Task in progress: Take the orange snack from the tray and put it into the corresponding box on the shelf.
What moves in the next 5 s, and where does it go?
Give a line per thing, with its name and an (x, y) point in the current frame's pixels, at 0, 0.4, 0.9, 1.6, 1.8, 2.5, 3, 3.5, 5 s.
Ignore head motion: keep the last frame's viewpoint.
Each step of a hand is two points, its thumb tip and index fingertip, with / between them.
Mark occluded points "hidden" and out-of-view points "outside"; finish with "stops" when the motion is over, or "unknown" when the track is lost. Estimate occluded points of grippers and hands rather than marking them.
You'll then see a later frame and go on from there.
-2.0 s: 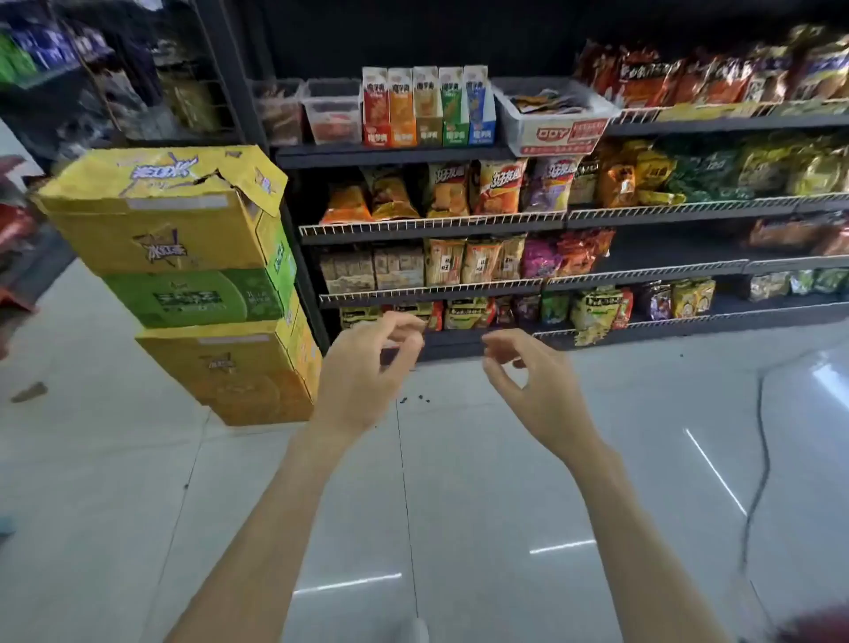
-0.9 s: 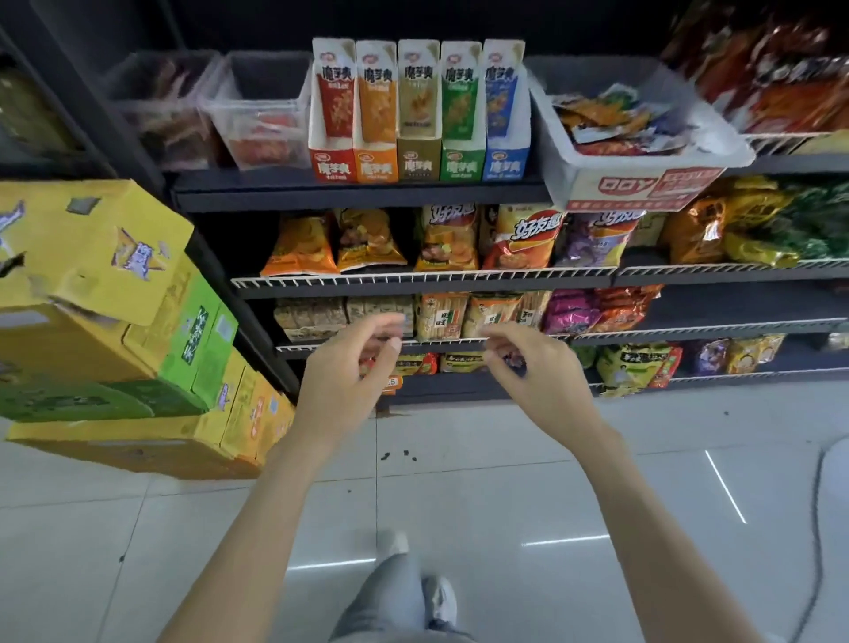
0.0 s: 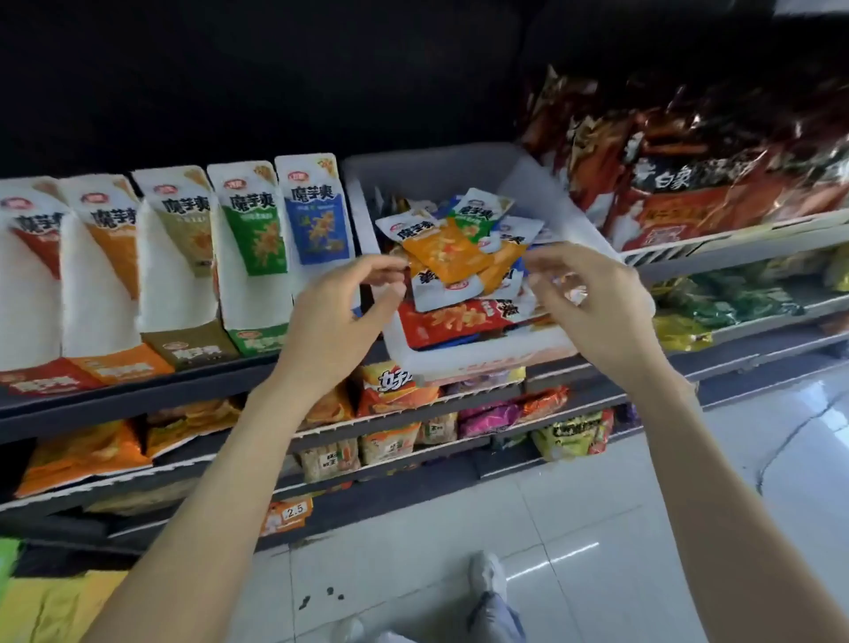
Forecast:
orange snack packet: (435, 244) (435, 244) (448, 227) (371, 217) (245, 246) (20, 184) (70, 230) (88, 237) (88, 237)
orange snack packet: (447, 288) (447, 288) (447, 288) (447, 288) (447, 288) (447, 288) (447, 288) (447, 288) (456, 172)
left hand: (401, 281)/(406, 261) (450, 235)/(392, 222) (462, 253)/(420, 168) (349, 237)/(350, 224) (220, 267)/(217, 250) (32, 209)/(33, 186) (74, 249)/(46, 197) (73, 252)/(56, 196) (402, 125)/(401, 92)
right hand: (536, 275)/(524, 259) (500, 234)/(481, 206) (464, 230)/(449, 195) (375, 184)/(375, 191) (259, 204)/(291, 216) (34, 139)/(38, 130) (75, 177)/(83, 183) (117, 200)/(108, 167) (492, 108)/(484, 113)

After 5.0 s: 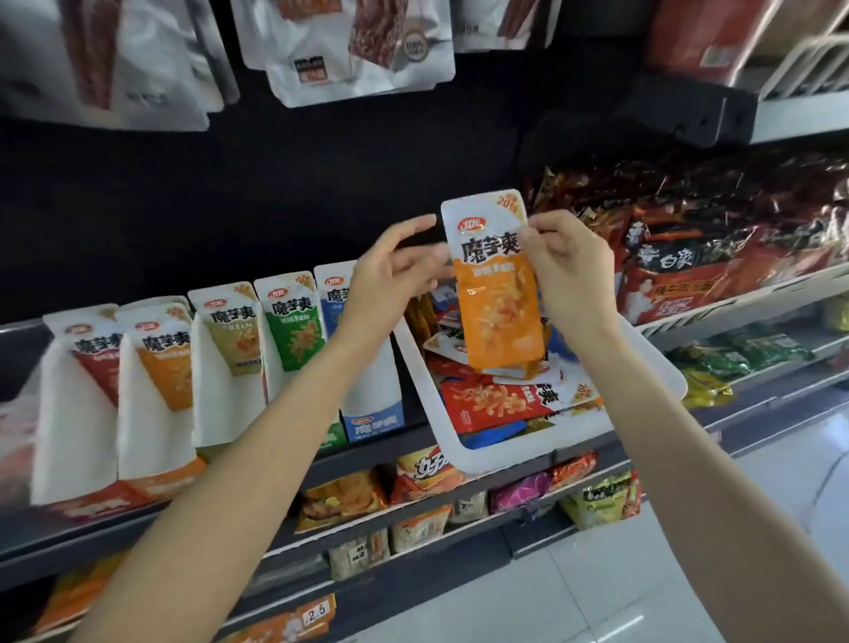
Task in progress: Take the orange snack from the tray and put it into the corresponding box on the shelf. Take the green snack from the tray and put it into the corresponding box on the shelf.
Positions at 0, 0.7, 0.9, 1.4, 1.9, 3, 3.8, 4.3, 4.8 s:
orange snack packet: (494, 280) (204, 310) (147, 307) (157, 358) (156, 348) stops
green snack packet: (482, 307) (482, 307) (482, 307) (482, 307) (482, 307) (491, 319) (218, 313) (244, 268) (293, 324)
left hand: (446, 248)/(442, 219) (190, 340)/(184, 297) (129, 339)/(129, 310) (142, 358)/(103, 311) (214, 318)/(229, 300) (494, 338)/(481, 300) (185, 350)/(182, 305) (219, 367)/(212, 330) (279, 365)/(263, 314)
right hand: (522, 227)/(515, 231) (255, 274)/(258, 268) (181, 272)/(184, 264) (165, 308)/(166, 299) (259, 322)/(244, 315) (522, 343)/(508, 338) (238, 283)/(247, 278) (275, 237)/(279, 230) (308, 293)/(300, 276)

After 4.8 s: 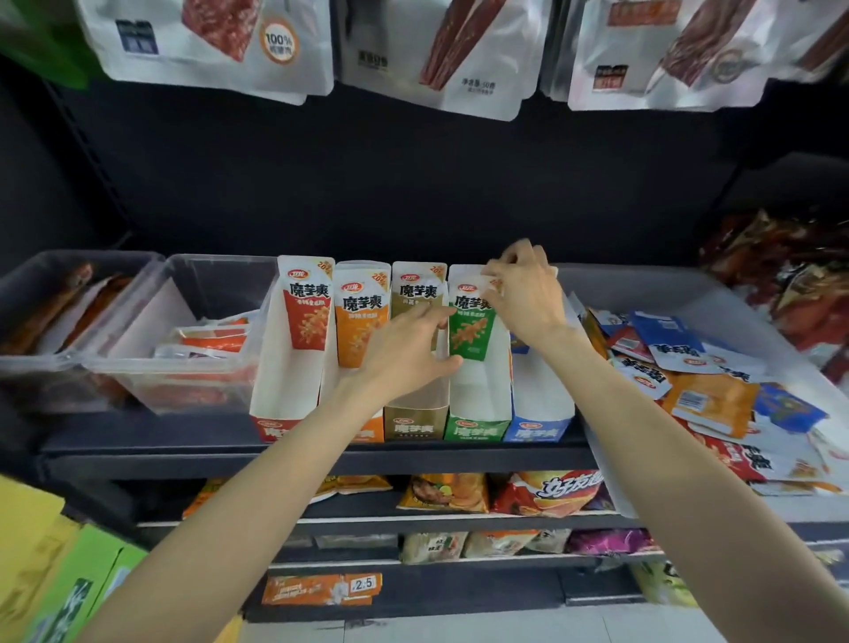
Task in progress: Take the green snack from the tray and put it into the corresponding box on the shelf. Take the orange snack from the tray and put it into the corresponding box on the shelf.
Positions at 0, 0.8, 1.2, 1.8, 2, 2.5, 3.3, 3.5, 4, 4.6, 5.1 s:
orange snack packet: (710, 402) (736, 399) (743, 367) (640, 336) (531, 307) (356, 297) (360, 321) stops
blue snack packet: (673, 341) (673, 341) (673, 341) (673, 341) (673, 341) (673, 341) (673, 341) (673, 341) (673, 341) (679, 346) (564, 274)
left hand: (463, 350)/(455, 298) (759, 432)/(737, 376) (726, 363)/(725, 367) (565, 357)/(593, 333) (455, 342)/(457, 317) (331, 356)/(325, 333) (524, 349)/(530, 342) (660, 397)/(659, 374) (716, 453)/(727, 402) (693, 351)/(690, 350) (524, 349)/(499, 300)
right hand: (493, 287)/(487, 269) (762, 423)/(770, 365) (828, 398)/(805, 365) (673, 313)/(695, 318) (559, 290)/(582, 292) (370, 263)/(369, 257) (598, 350)/(588, 327) (732, 400)/(727, 370) (756, 424)/(736, 421) (758, 323)/(748, 317) (603, 238)/(602, 234)

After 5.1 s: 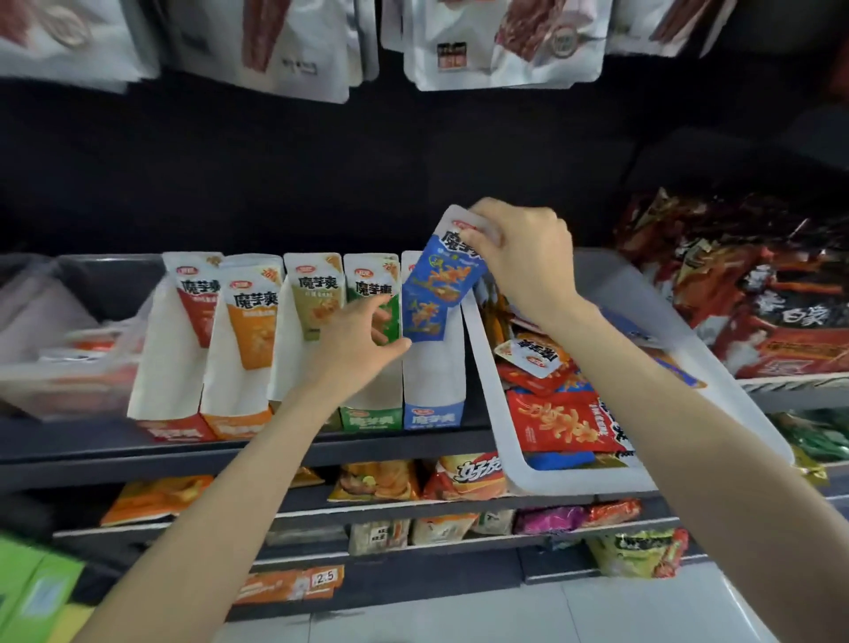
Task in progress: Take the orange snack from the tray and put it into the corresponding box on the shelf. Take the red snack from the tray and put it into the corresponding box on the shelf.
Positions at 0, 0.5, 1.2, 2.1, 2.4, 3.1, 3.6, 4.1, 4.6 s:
blue snack packet: (450, 259) (427, 301) (422, 289) stops
red snack packet: (568, 423) (568, 423) (568, 423) (536, 324) (411, 310) (168, 260) (198, 307) (191, 298) (191, 298)
left hand: (414, 336)/(392, 287) (417, 344)/(400, 296) (576, 395)/(563, 349) (529, 332)/(520, 317) (412, 324)/(395, 308) (135, 330)/(122, 304) (162, 333)/(141, 297) (327, 318)/(343, 314) (557, 397)/(569, 340)
right hand: (466, 220)/(470, 216) (443, 258)/(433, 254) (592, 392)/(597, 344) (560, 306)/(574, 297) (422, 288)/(441, 287) (175, 225)/(184, 218) (196, 252)/(183, 244) (390, 317)/(387, 319) (589, 400)/(590, 358)

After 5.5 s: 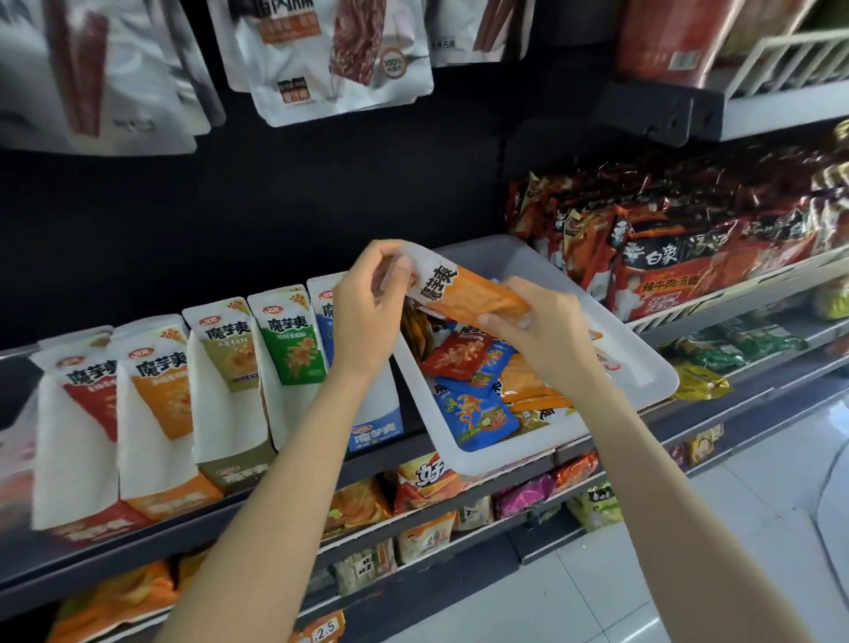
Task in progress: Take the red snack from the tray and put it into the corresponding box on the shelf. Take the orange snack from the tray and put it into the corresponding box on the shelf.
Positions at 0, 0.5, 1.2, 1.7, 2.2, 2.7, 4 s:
orange snack packet: (458, 290) (302, 324) (119, 342) (156, 385) (157, 393) stops
red snack packet: (458, 353) (458, 353) (458, 353) (458, 353) (458, 353) (477, 347) (127, 368)
left hand: (407, 254)/(412, 248) (294, 330)/(279, 299) (98, 345)/(85, 324) (110, 356)/(88, 333) (312, 353)/(324, 347) (494, 378)/(470, 341) (111, 358)/(84, 334)
right hand: (479, 312)/(484, 294) (322, 384)/(328, 336) (141, 317)/(148, 314) (163, 340)/(173, 325) (367, 364)/(357, 360) (506, 391)/(505, 357) (134, 336)/(140, 322)

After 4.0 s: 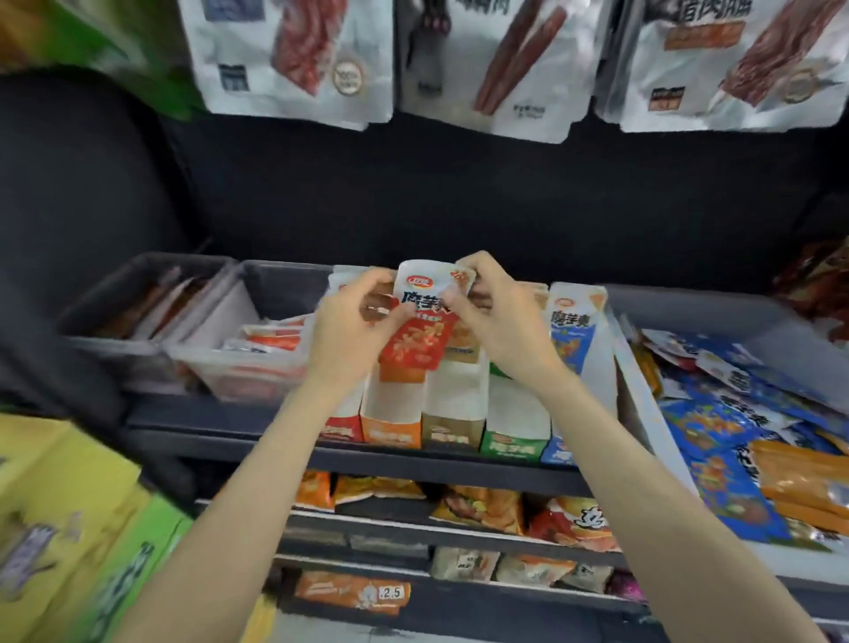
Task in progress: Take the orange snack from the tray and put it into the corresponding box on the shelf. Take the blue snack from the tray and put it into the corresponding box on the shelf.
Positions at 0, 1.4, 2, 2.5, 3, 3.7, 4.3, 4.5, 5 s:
red snack packet: (424, 314) (356, 313) stops
blue snack packet: (710, 418) (710, 418) (710, 418) (710, 418) (763, 395) (639, 304) (456, 281) (510, 272) (603, 294)
left hand: (416, 301)/(407, 276) (338, 275)/(333, 254) (581, 349)/(585, 350) (762, 473)/(744, 407) (736, 388)/(721, 393) (620, 340)/(645, 316) (438, 276)/(441, 263) (487, 267)/(491, 255) (565, 359)/(551, 302)
right hand: (441, 290)/(449, 280) (386, 293)/(379, 273) (641, 387)/(629, 376) (778, 485)/(772, 452) (783, 475)/(781, 442) (696, 291)/(677, 287) (477, 266)/(482, 256) (531, 247)/(534, 238) (627, 271)/(622, 255)

